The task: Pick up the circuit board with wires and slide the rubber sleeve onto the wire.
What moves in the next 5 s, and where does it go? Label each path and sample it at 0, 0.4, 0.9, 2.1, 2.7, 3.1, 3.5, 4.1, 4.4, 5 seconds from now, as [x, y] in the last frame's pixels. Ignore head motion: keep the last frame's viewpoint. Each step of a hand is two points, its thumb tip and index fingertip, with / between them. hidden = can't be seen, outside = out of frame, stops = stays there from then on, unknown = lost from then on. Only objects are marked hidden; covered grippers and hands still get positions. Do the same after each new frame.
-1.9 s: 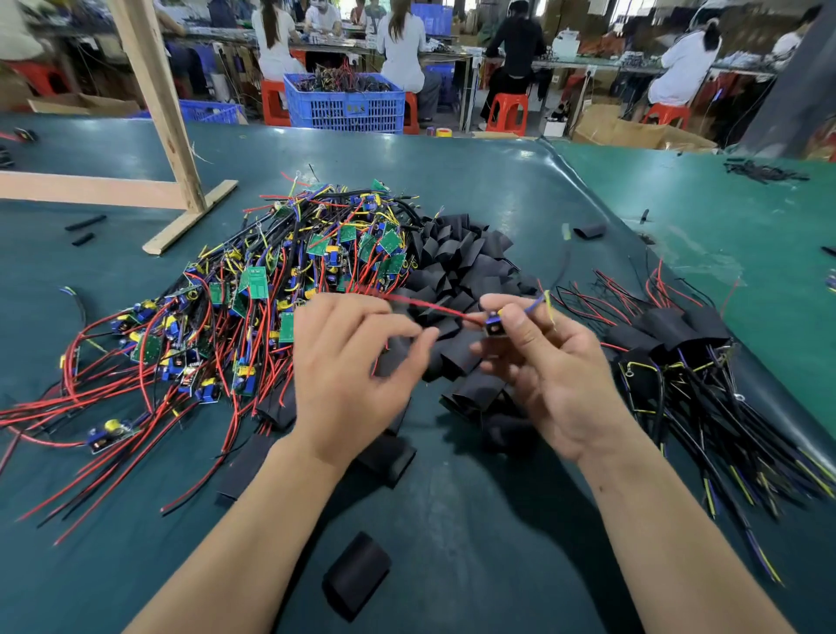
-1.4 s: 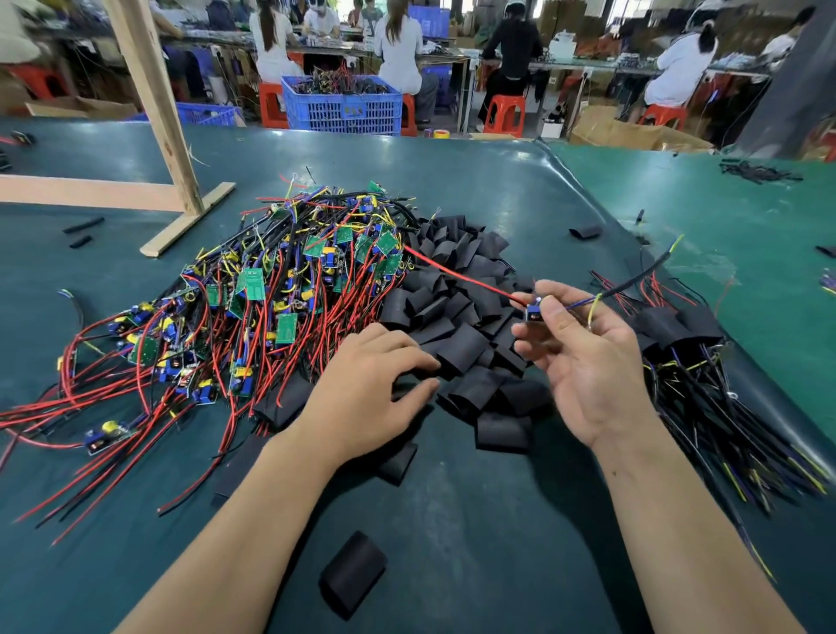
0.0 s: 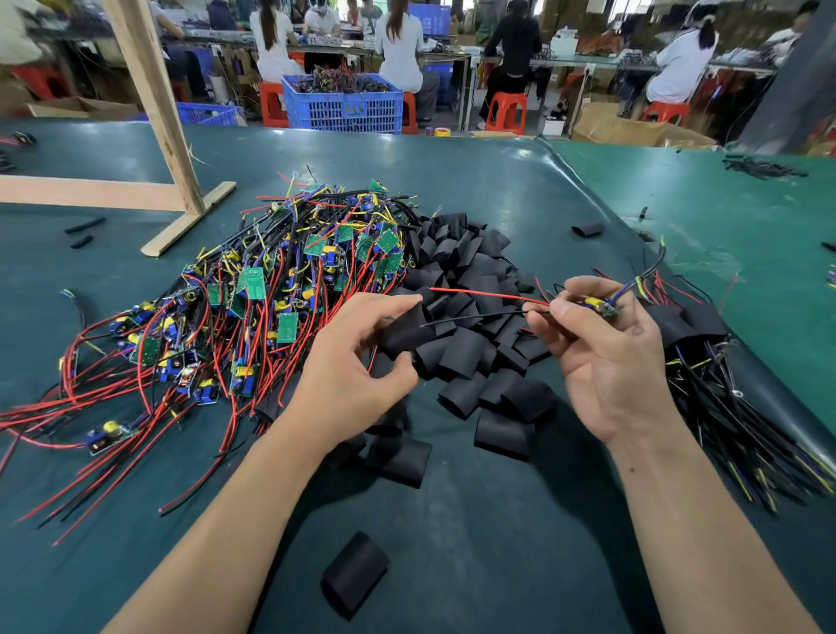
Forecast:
circuit board with wires: [594, 306] [596, 307] [591, 310] [538, 328] [481, 330] [479, 322] [486, 322] [487, 325] [473, 329] [466, 336]
black rubber sleeve: [406, 332] [399, 325] [396, 324] [433, 349] [438, 345] [434, 328] [442, 333] [441, 335] [439, 340] [440, 341]
left hand: [405, 354]/[420, 299] [401, 348]/[409, 295] [396, 346]/[406, 290] [428, 373]/[446, 318] [429, 367]/[442, 322] [422, 346]/[429, 307] [430, 352]/[438, 316] [435, 356]/[436, 319] [435, 361]/[435, 332] [441, 363]/[436, 332]
right hand: [551, 303]/[570, 285] [546, 305]/[566, 289] [541, 313]/[558, 292] [492, 337]/[506, 316] [495, 323]/[489, 309] [500, 324]/[495, 310] [506, 319]/[498, 307] [506, 320]/[500, 311] [487, 333]/[484, 321] [479, 343]/[468, 324]

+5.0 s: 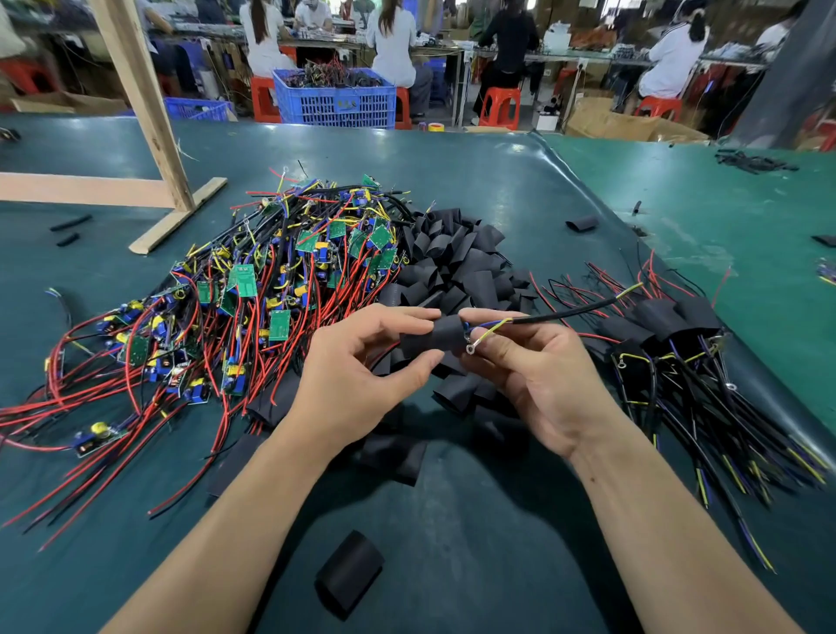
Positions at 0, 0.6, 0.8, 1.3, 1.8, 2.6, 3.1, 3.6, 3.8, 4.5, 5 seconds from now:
circuit board with wires: [460, 332] [458, 322] [456, 323] [458, 324] [460, 325] [463, 326] [460, 338] [454, 356] [509, 292] [470, 315] [456, 336]
black rubber sleeve: [434, 337] [432, 328] [430, 330] [435, 329] [436, 330] [450, 328] [447, 339] [441, 357] [501, 289] [465, 311] [451, 333]
left hand: [434, 359]/[429, 328] [433, 351]/[425, 320] [432, 351]/[421, 319] [437, 355]/[419, 302] [433, 354]/[420, 314] [429, 353]/[417, 311] [441, 367]/[425, 308] [426, 348]/[434, 334] [359, 294]/[366, 278] [452, 340]/[441, 301] [437, 335]/[430, 333]
right hand: [473, 339]/[461, 320] [476, 334]/[466, 323] [474, 334]/[460, 324] [487, 301]/[459, 321] [485, 312]/[467, 330] [490, 317]/[476, 320] [468, 341]/[460, 358] [456, 364]/[453, 368] [515, 300]/[515, 309] [481, 327]/[472, 333] [466, 333]/[443, 335]

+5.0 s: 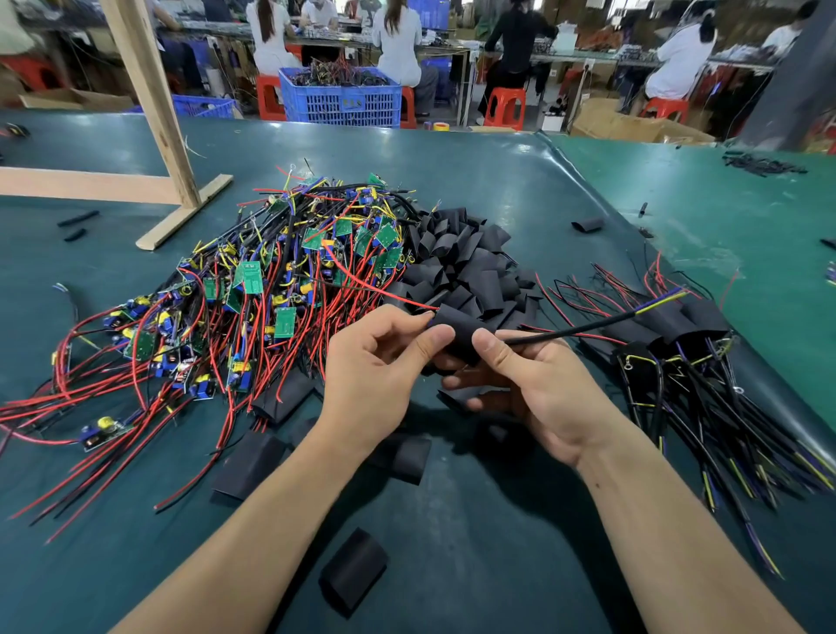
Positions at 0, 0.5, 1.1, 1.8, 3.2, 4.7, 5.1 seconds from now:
circuit board with wires: [248, 276] [248, 276] [248, 276] [248, 276] [259, 248] [538, 310] [517, 315]
left hand: [443, 334]/[436, 332] [422, 316]/[421, 322] [426, 322]/[421, 300] [359, 296]/[370, 288] [257, 268]/[246, 234] [478, 402]/[476, 387] [446, 390]/[447, 351]
right hand: [473, 332]/[449, 334] [432, 359]/[440, 312] [434, 351]/[443, 307] [654, 314]/[652, 318] [503, 323]/[494, 319] [551, 292]/[545, 288] [535, 302]/[526, 296]

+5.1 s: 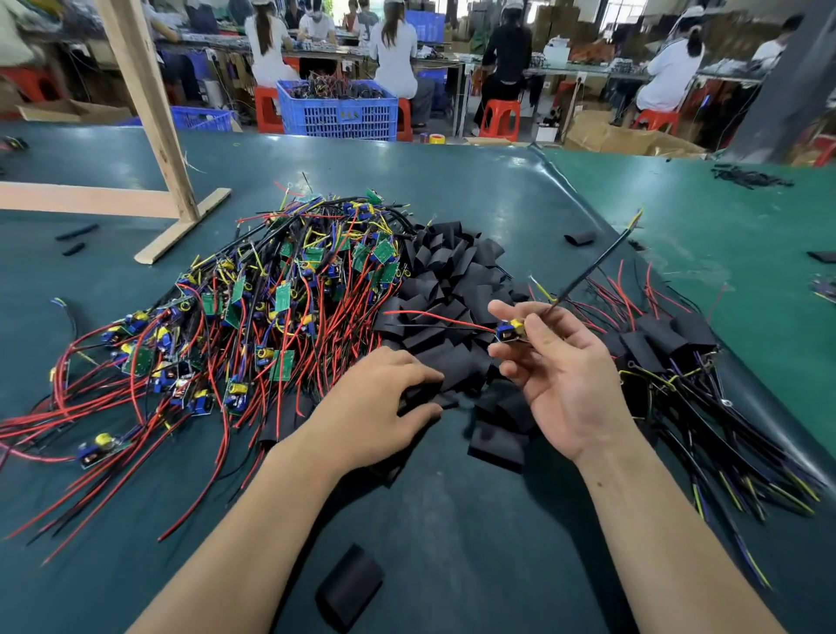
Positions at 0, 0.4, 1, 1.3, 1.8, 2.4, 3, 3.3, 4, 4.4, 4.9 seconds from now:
circuit board with wires: [509, 331] [522, 322] [542, 316] [537, 326] [589, 335] [628, 346] [522, 363] [501, 351] [462, 353] [456, 351] [461, 356]
black rubber sleeve: [421, 391] [415, 388] [389, 337] [394, 344] [396, 348] [394, 343] [430, 380] [418, 367] [429, 364] [428, 357] [441, 362]
left hand: [441, 404]/[441, 366] [423, 398]/[425, 361] [394, 352]/[399, 312] [399, 359]/[406, 318] [399, 361]/[408, 323] [387, 359]/[402, 323] [431, 395]/[448, 357] [420, 380]/[436, 347] [431, 383]/[443, 333] [426, 374]/[437, 331] [440, 381]/[445, 335]
right hand: [526, 318]/[518, 313] [541, 312]/[531, 305] [550, 308]/[540, 288] [540, 314]/[529, 302] [525, 329]/[551, 320] [603, 377]/[607, 356] [501, 330]/[497, 358] [493, 329]/[512, 344] [473, 359]/[475, 337] [463, 360]/[467, 343] [465, 360]/[465, 350]

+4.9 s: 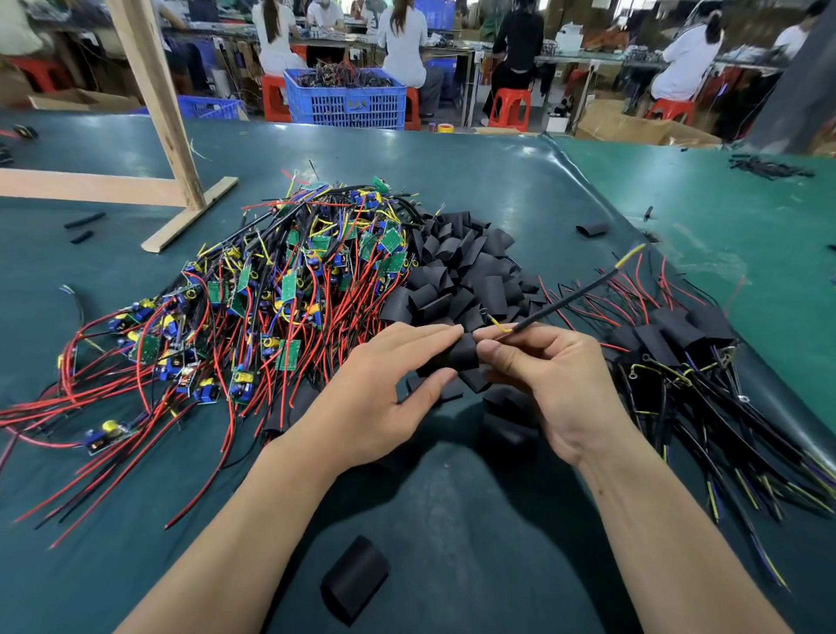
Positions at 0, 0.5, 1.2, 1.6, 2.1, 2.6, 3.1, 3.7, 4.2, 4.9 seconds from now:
circuit board with wires: hidden hidden hidden hidden hidden hidden hidden [296, 258] [512, 348] [556, 309]
left hand: [448, 372]/[454, 326] [437, 360]/[430, 314] [436, 357]/[427, 318] [435, 356]/[426, 318] [439, 359]/[435, 316] [400, 322]/[399, 313] [315, 314]/[296, 290] [279, 277]/[286, 281] [454, 372]/[454, 378] [445, 398]/[445, 353]
right hand: [474, 351]/[475, 341] [489, 331]/[494, 322] [490, 344]/[494, 337] [485, 345]/[491, 338] [474, 343]/[467, 357] [670, 307]/[646, 319] [528, 314]/[515, 331] [481, 336]/[475, 350] [500, 326]/[488, 312] [555, 307]/[543, 283]

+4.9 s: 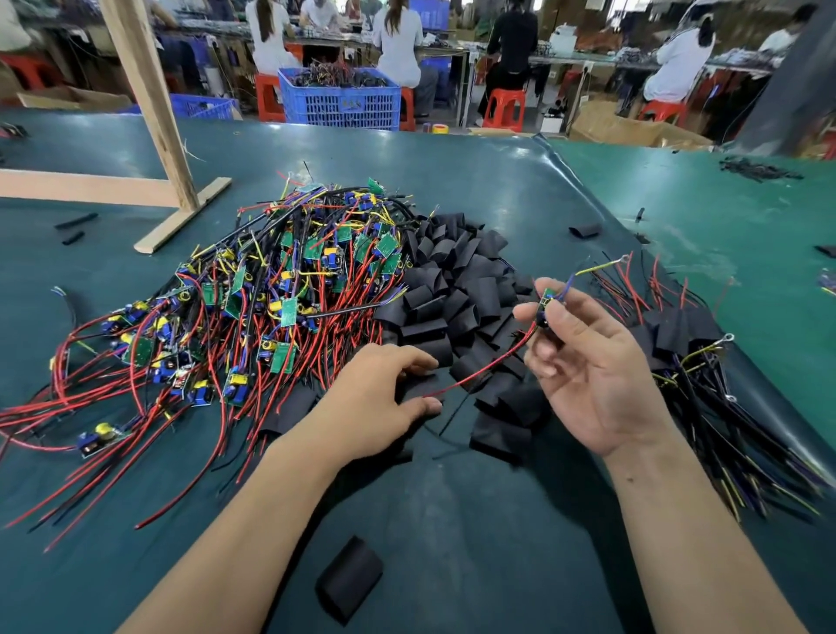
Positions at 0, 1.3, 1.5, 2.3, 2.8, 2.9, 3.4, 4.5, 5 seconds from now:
circuit board with wires: [549, 311] [605, 291] [604, 294] [473, 325] [459, 331] [457, 332] [457, 333] [451, 351] [452, 359]
black rubber sleeve: [421, 390] [403, 328] [401, 331] [418, 345] [422, 345] [421, 346] [424, 347] [423, 369] [425, 374]
left hand: [440, 399]/[439, 355] [419, 344]/[405, 291] [412, 345]/[408, 300] [433, 358]/[424, 314] [437, 359]/[426, 313] [437, 358]/[426, 314] [437, 359]/[428, 315] [443, 391]/[433, 348] [429, 393]/[442, 341]
right hand: [547, 309]/[536, 285] [587, 284]/[597, 272] [584, 285]/[594, 272] [490, 318]/[470, 309] [474, 328]/[470, 314] [466, 329]/[465, 316] [467, 340]/[454, 322] [461, 357]/[452, 337] [454, 370]/[448, 351]

